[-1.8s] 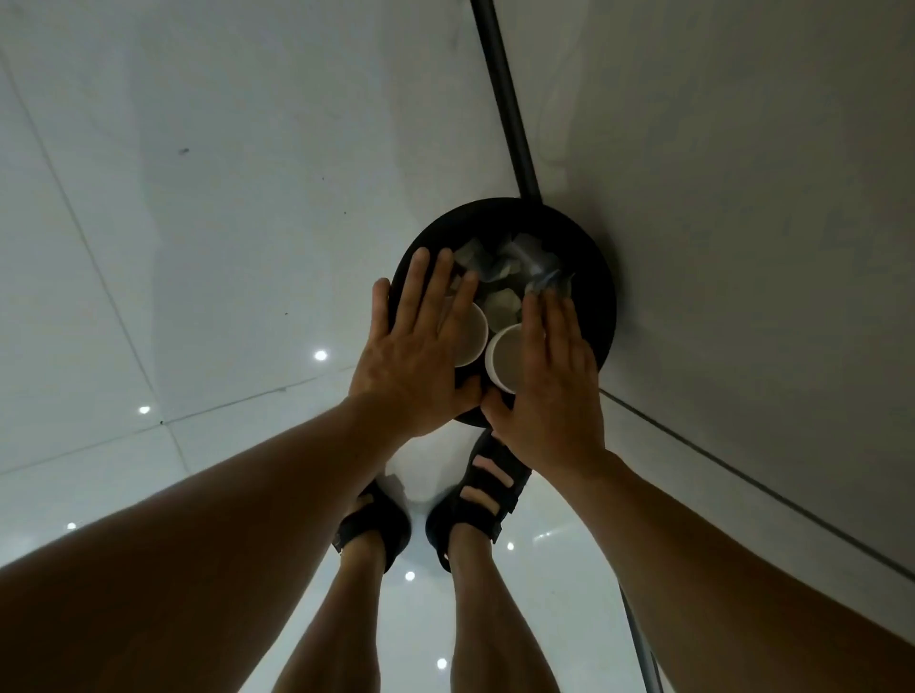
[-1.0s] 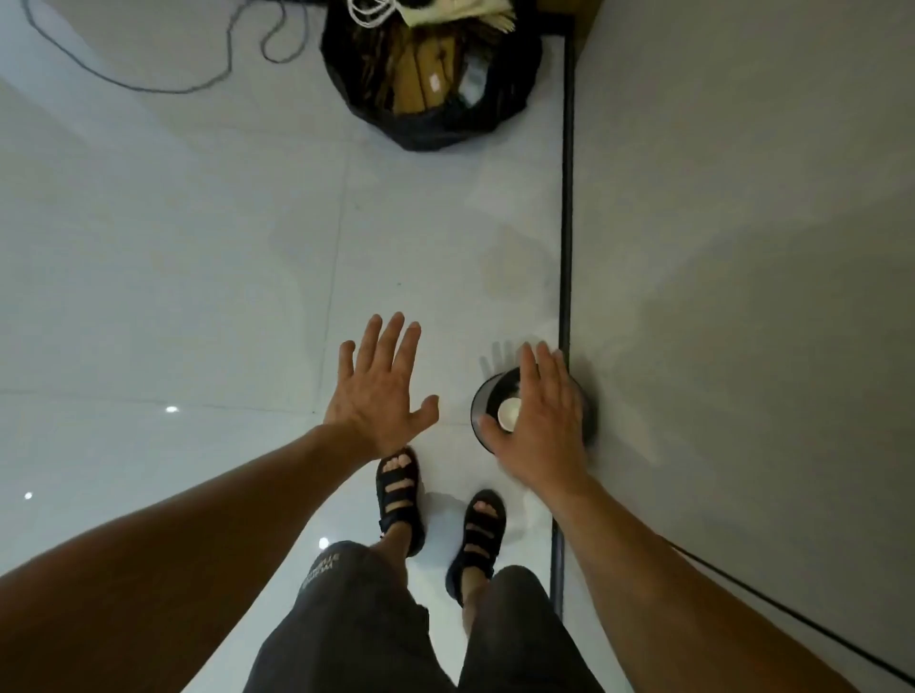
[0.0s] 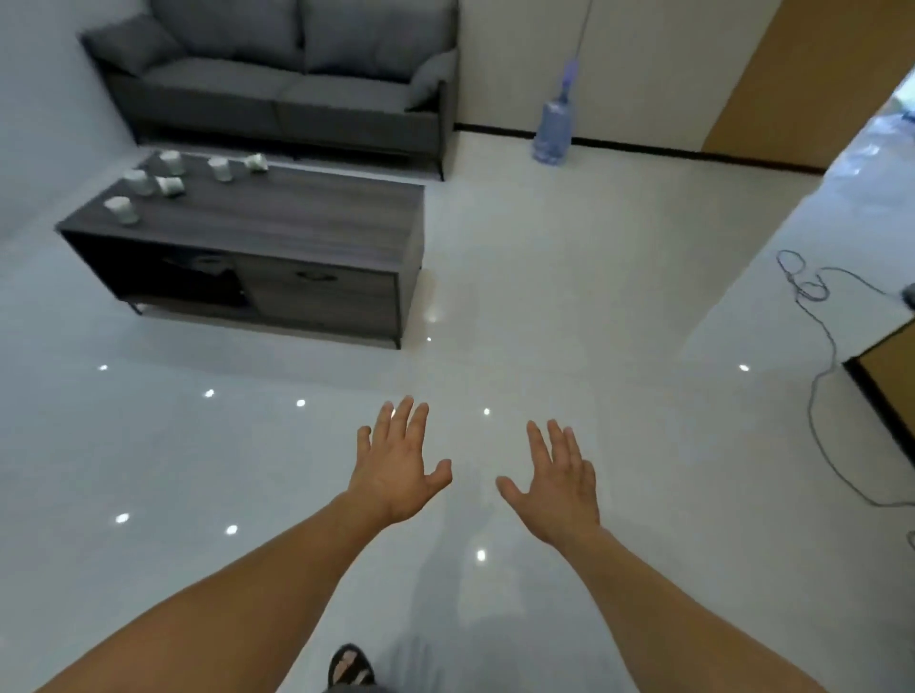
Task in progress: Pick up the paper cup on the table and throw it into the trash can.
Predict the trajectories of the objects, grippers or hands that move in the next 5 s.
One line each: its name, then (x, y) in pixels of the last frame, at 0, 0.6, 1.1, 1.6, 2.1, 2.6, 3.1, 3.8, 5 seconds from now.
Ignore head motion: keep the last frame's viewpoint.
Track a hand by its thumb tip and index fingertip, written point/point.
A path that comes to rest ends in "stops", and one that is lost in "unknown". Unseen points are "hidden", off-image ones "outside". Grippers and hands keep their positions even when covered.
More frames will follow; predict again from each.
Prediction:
white paper cup: (122, 210) (122, 210) (122, 210) (122, 210) (122, 210) (122, 210) (114, 212) (89, 188) (47, 107)
white paper cup with blue print: (139, 183) (139, 183) (139, 183) (139, 183) (139, 183) (139, 183) (139, 183) (139, 183) (98, 143)
left hand: (447, 454)/(419, 398) (129, 357)/(81, 327) (58, 260)/(9, 241) (17, 187)/outside (17, 150)/outside (31, 159)/(15, 141) (78, 206)/(77, 193) (89, 190)/(87, 184) (44, 116)/(51, 94)
right hand: (501, 471)/(538, 418) (198, 352)/(220, 302) (122, 254)/(135, 216) (78, 190)/(97, 163) (67, 155)/(83, 135) (62, 166)/(78, 148) (103, 212)/(117, 204) (113, 172)/(124, 157) (73, 133)/(100, 122)

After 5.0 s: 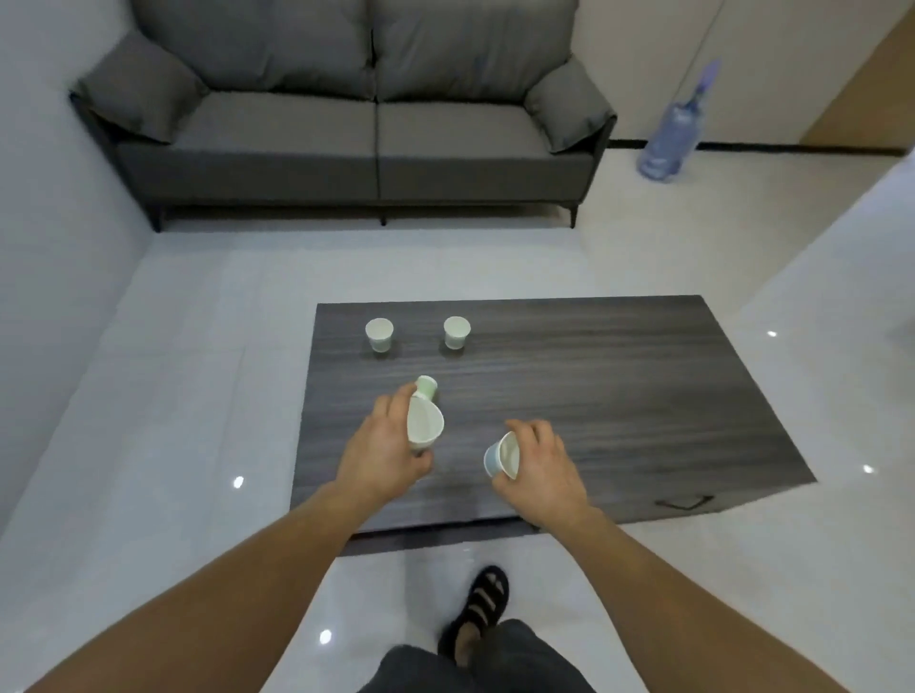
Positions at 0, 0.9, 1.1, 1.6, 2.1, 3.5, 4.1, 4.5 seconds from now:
white paper cup: (422, 423) outside outside outside outside outside outside outside
white paper cup with blue print: (503, 456) outside outside outside hidden outside outside outside
left hand: (430, 450)/(415, 387) outside outside outside outside outside outside outside
right hand: (495, 473)/(509, 420) outside outside outside unknown

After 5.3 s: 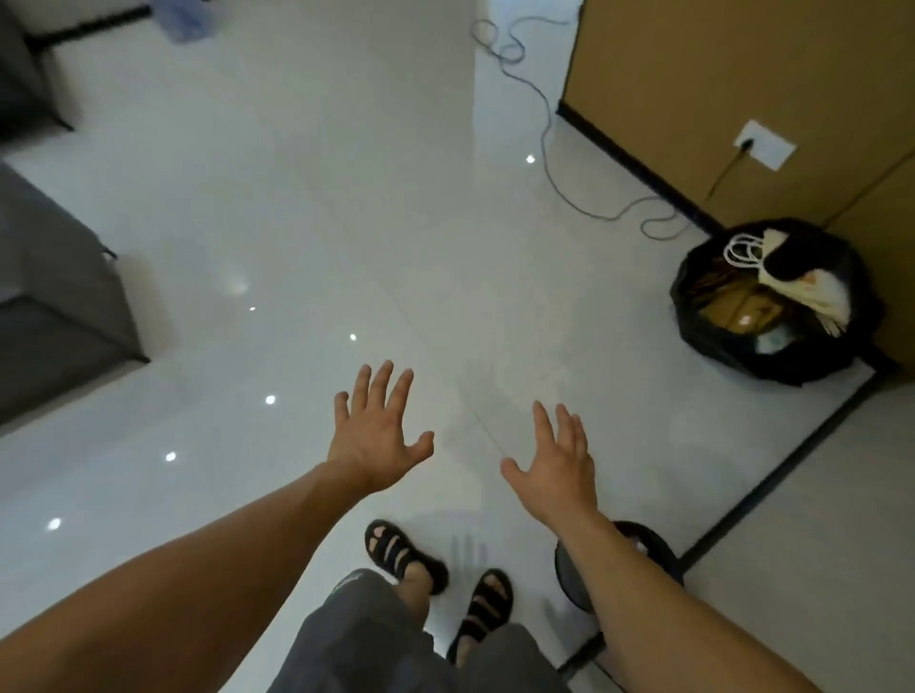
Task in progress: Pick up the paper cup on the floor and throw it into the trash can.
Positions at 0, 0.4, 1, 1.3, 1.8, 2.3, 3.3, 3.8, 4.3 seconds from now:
left hand: (431, 428)/(404, 365) outside outside outside outside outside outside outside outside
right hand: (504, 453)/(542, 399) (113, 504)/(117, 412) outside outside outside outside outside outside outside

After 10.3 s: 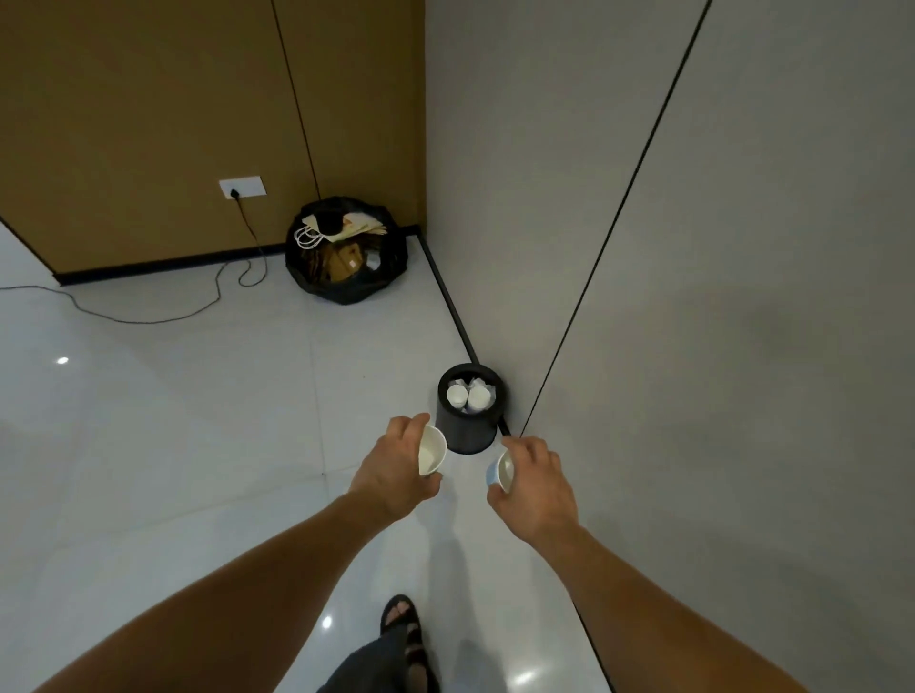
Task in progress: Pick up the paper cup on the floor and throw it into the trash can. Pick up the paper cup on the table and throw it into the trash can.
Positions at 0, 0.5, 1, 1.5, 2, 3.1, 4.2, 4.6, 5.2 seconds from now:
white paper cup with blue print: (429, 450) (450, 336) (459, 357) (464, 393) (461, 393) (461, 393) hidden hidden hidden
white paper cup with blue print: (502, 472) (492, 362) (482, 384) (484, 422) (485, 422) (458, 319) hidden hidden hidden
left hand: (443, 477)/(425, 415) (458, 346)/(447, 313) (466, 364)/(457, 344) (467, 404)/(463, 382) (465, 406)/(457, 373) (278, 333)/(200, 330) unknown
right hand: (494, 483)/(504, 436) (484, 355)/(497, 331) (469, 365)/(480, 351) (462, 394)/(478, 385) (464, 405)/(479, 381) (293, 323)/(273, 289) unknown

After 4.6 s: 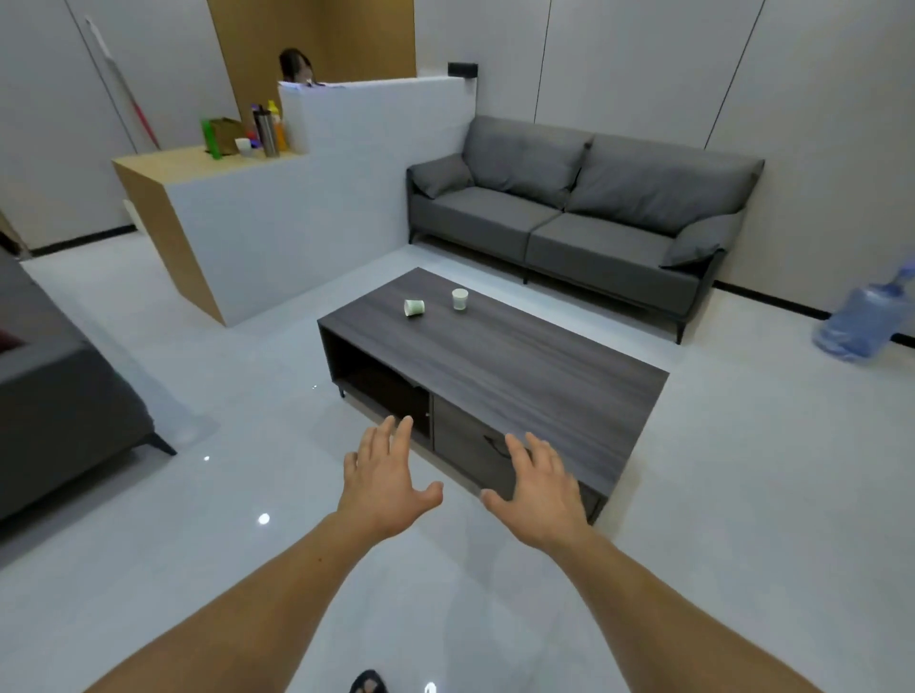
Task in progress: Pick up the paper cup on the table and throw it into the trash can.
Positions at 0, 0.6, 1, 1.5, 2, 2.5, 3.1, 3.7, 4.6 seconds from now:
paper cup with green print: (415, 307) (415, 307) (415, 307) (415, 307) (409, 308) (416, 298) (419, 296) (409, 240) (553, 363)
white paper cup with blue print: (459, 299) (459, 299) (459, 299) (459, 299) (459, 299) (459, 299) (443, 308) (424, 255) (539, 452)
left hand: (440, 477)/(403, 412) (381, 328)/(361, 294) (374, 276)/(355, 252) (364, 264)/(355, 251) (396, 291)/(391, 283) (418, 291)/(418, 286) (422, 292)/(423, 286) (406, 239)/(413, 228) (526, 362)/(575, 345)
right hand: (483, 485)/(513, 430) (407, 340)/(428, 309) (394, 287)/(409, 262) (382, 288)/(397, 273) (412, 310)/(412, 294) (408, 299)/(419, 294) (438, 307)/(444, 303) (417, 252)/(431, 245) (519, 423)/(573, 434)

